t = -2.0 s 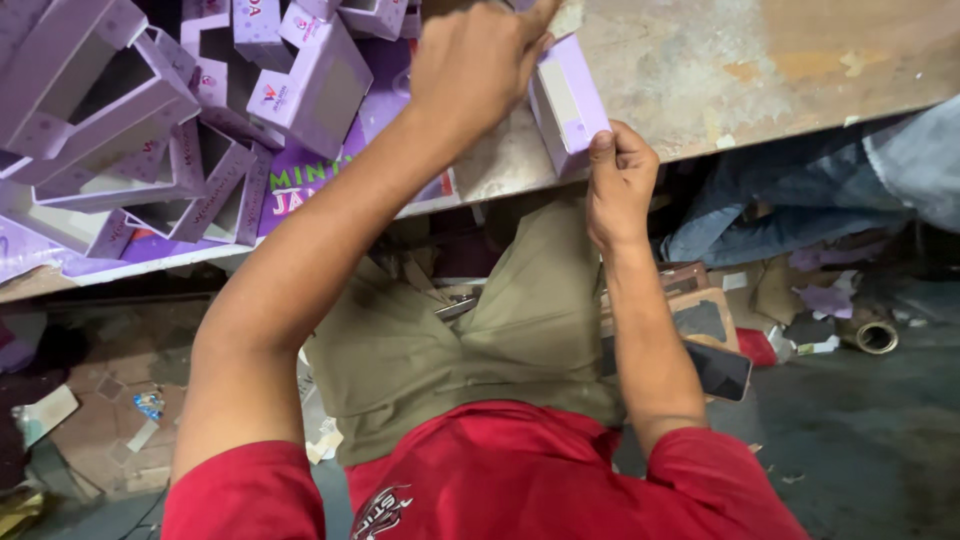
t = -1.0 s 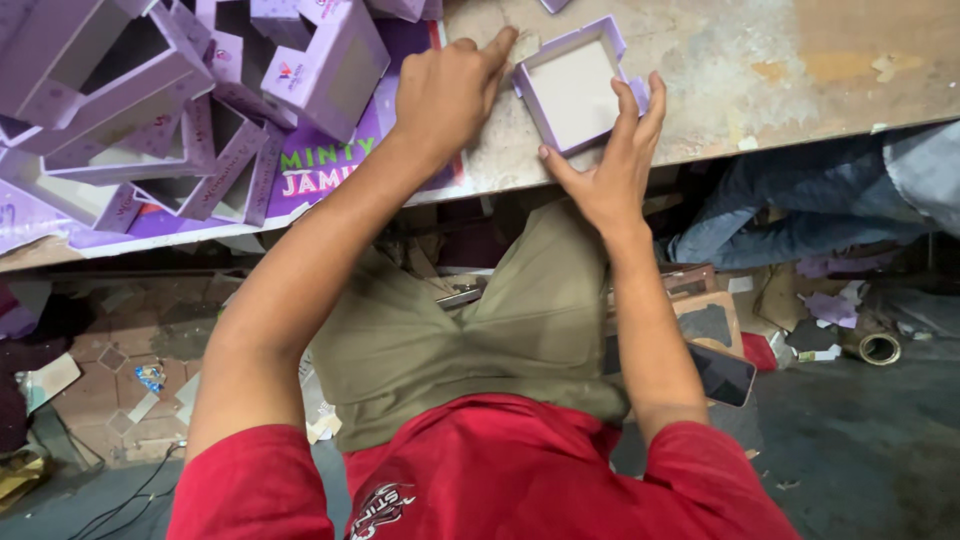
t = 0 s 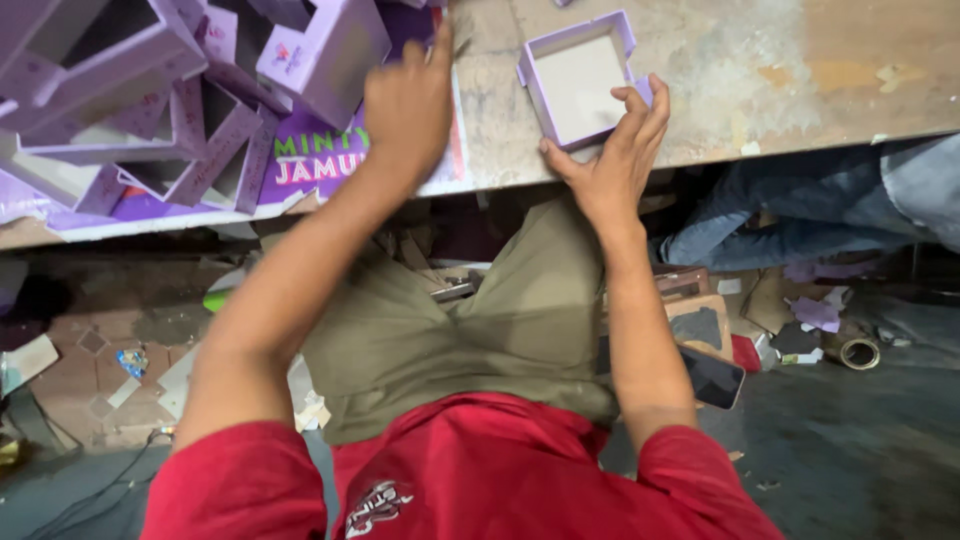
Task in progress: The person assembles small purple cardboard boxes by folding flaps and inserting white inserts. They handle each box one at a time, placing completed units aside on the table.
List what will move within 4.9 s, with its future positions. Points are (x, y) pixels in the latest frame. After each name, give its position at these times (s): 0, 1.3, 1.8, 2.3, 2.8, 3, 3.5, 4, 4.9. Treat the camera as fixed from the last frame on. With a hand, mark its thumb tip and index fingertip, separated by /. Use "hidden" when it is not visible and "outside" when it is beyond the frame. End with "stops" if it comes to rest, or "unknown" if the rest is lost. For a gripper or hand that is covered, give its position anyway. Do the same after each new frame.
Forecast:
small flat whitish folding tool: (454, 40) (516, 115) (558, 128) (594, 138) (522, 71) (563, 47) (642, 145) (610, 109) (564, 35)
purple cardboard box tray: (582, 83) (432, 39) stops
purple cardboard box tray: hidden (650, 60) (618, 75) (605, 77) (613, 61) (618, 64) (609, 61) (609, 59) (618, 66)
left hand: (432, 63)/(444, 6) (496, 129)/(500, 90) (546, 129)/(549, 94) (561, 169)/(568, 140) (490, 122)/(497, 92) (509, 99)/(539, 38) (586, 175)/(624, 130) (585, 137)/(604, 93) (516, 86)/(549, 28)
right hand: (545, 141)/(621, 88) (697, 85)/(746, 29) (631, 136)/(674, 86) (625, 134)/(668, 87) (616, 110)/(704, 41) (585, 133)/(683, 38) (578, 128)/(659, 62) (591, 133)/(657, 67) (595, 131)/(659, 86)

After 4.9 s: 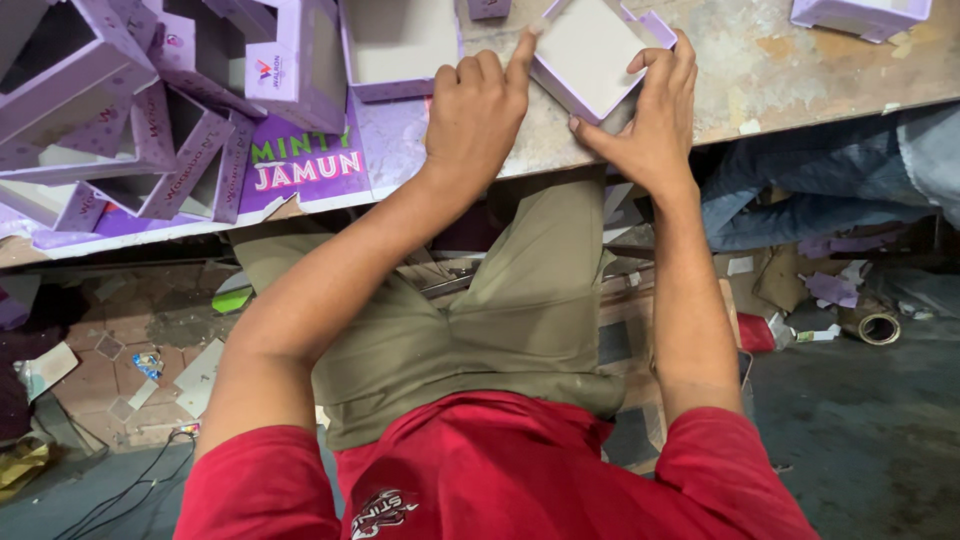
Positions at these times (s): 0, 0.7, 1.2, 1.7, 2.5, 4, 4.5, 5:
small flat whitish folding tool: (537, 29) (544, 42) (604, 117) (516, 90) (552, 25) (397, 186) (458, 209) (469, 203)
purple cardboard box tray: (597, 54) (592, 60) (586, 61) (583, 60) (557, 102) (398, 19) (405, 30) (405, 30)
left hand: (493, 85)/(520, 22) (497, 105)/(529, 42) (564, 161)/(587, 103) (514, 115)/(515, 81) (522, 55)/(544, 7) (392, 208)/(375, 172) (444, 225)/(437, 195) (457, 221)/(453, 189)
right hand: (579, 122)/(640, 71) (583, 123)/(642, 72) (591, 124)/(639, 78) (576, 131)/(612, 94) (603, 110)/(567, 99) (361, 117)/(353, 45) unknown

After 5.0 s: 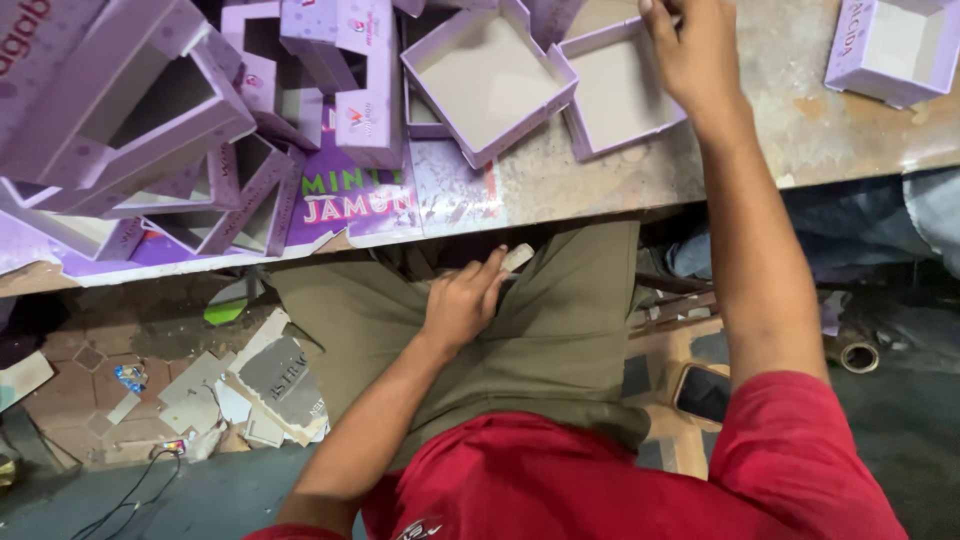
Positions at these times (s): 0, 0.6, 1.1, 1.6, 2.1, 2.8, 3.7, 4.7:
small flat whitish folding tool: (516, 260) (540, 257) (634, 144) hidden hidden (638, 161) (676, 227) hidden
purple cardboard box tray: hidden (664, 116) (683, 150) (679, 142) (674, 148) (666, 172) (631, 188) (674, 180)
left hand: (502, 274)/(503, 245) (523, 285)/(528, 247) (594, 170)/(626, 131) (624, 206)/(641, 184) (618, 223)/(638, 195) (603, 185)/(631, 135) (624, 200)/(656, 171) (592, 166)/(617, 128)

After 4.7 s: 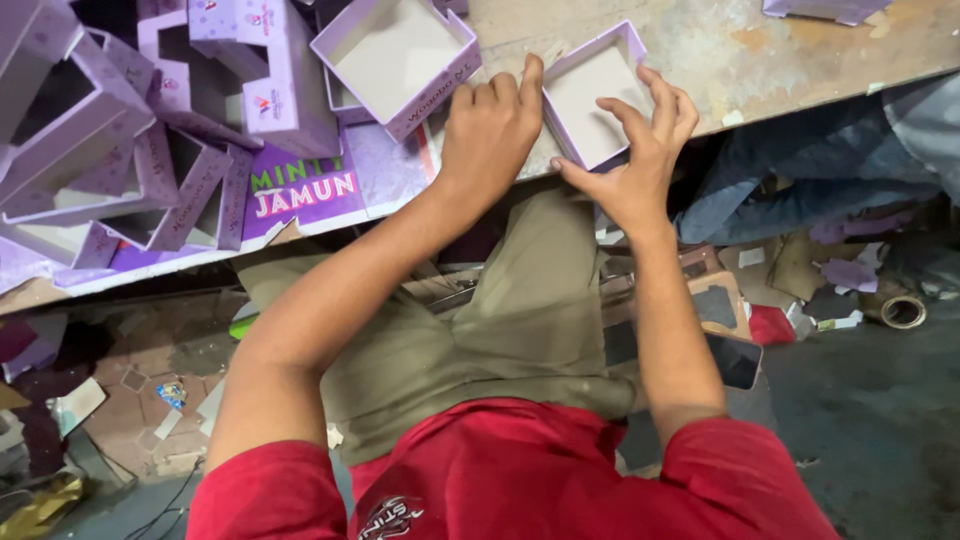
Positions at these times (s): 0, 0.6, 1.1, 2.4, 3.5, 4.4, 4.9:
small flat whitish folding tool: hidden (598, 128) hidden hidden hidden hidden (570, 18)
purple cardboard box tray: (600, 99) (593, 89) (650, 32) hidden hidden hidden hidden
purple cardboard box tray: hidden hidden hidden outside (608, 56) (611, 64) (617, 50)
left hand: (510, 103)/(523, 56) (558, 168)/(569, 120) (455, 131)/(462, 86) (453, 107)/(447, 71) (526, 96)/(525, 68) (509, 119)/(518, 69) (544, 73)/(555, 28)
right hand: (558, 165)/(601, 109) (575, 139)/(647, 78) (604, 99)/(646, 96) outside (624, 106)/(653, 65) (637, 97)/(685, 52) (579, 108)/(590, 103)

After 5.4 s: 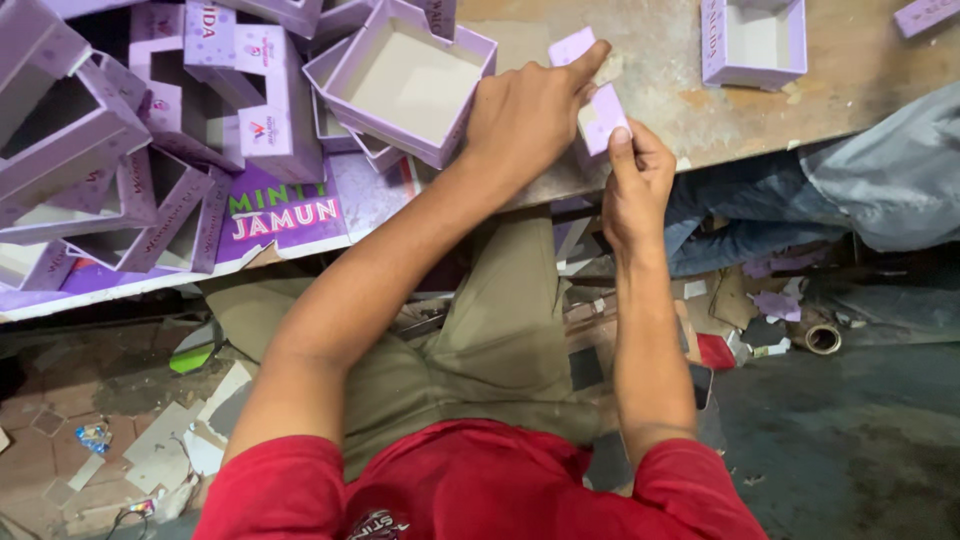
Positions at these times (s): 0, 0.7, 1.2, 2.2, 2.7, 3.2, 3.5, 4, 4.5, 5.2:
small flat whitish folding tool: (606, 69) (546, 127) (582, 114) hidden hidden hidden hidden (599, 133) hidden hidden
purple cardboard box tray: (591, 93) (598, 123) (598, 128) (602, 55) hidden hidden hidden hidden hidden hidden
purple cardboard box tray: (753, 39) (753, 39) (753, 39) (753, 39) (753, 39) (683, 71) (661, 82) (647, 85) (604, 111) (598, 107)
left hand: (583, 89)/(601, 37) (521, 162)/(536, 108) (543, 150)/(570, 100) (509, 121)/(532, 76) (511, 114)/(526, 73) (515, 138)/(545, 81) (512, 139)/(551, 81) (546, 153)/(587, 112) (556, 118)/(563, 86) (536, 121)/(554, 91)
right hand: (619, 132)/(601, 116) (560, 201)/(578, 161) (560, 177)/(616, 146) (570, 144)/(625, 113) unknown

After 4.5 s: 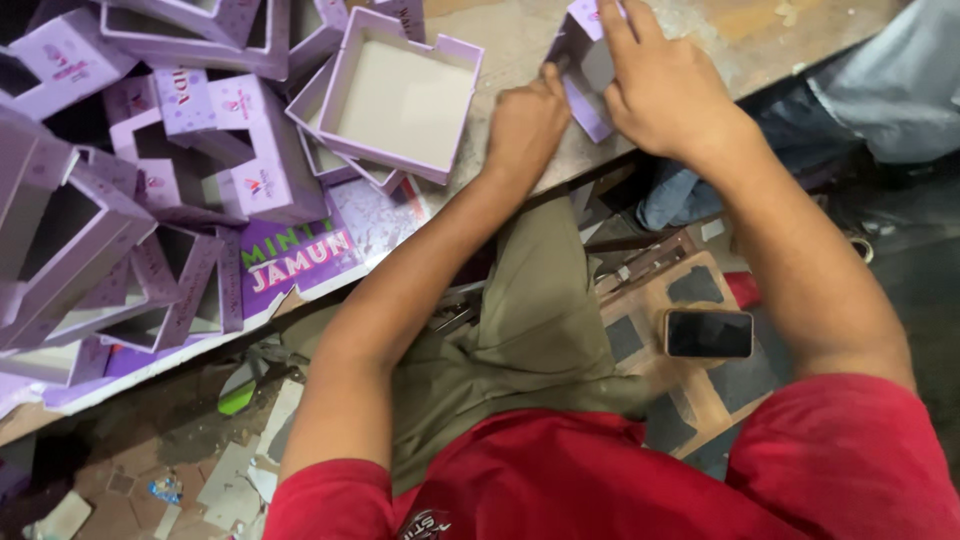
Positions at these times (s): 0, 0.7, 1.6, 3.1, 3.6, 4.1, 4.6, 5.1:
small flat whitish folding tool: hidden hidden (549, 101) (568, 171) (539, 148) hidden hidden hidden
purple cardboard box tray: (588, 67) (580, 67) (615, 40) (580, 69) (564, 68) (569, 80) (555, 62) (559, 55)
left hand: (543, 94)/(544, 59) (523, 102)/(536, 67) (528, 131)/(524, 104) (553, 199)/(553, 158) (516, 190)/(511, 164) (517, 153)/(507, 123) (557, 170)/(560, 154) (531, 150)/(532, 106)
right hand: (610, 89)/outside (610, 82)/(605, 11) (633, 97)/(630, 87) (590, 176)/(596, 157) (623, 96)/(638, 63) (602, 139)/(646, 94) (587, 127)/(634, 76) (582, 121)/(629, 72)

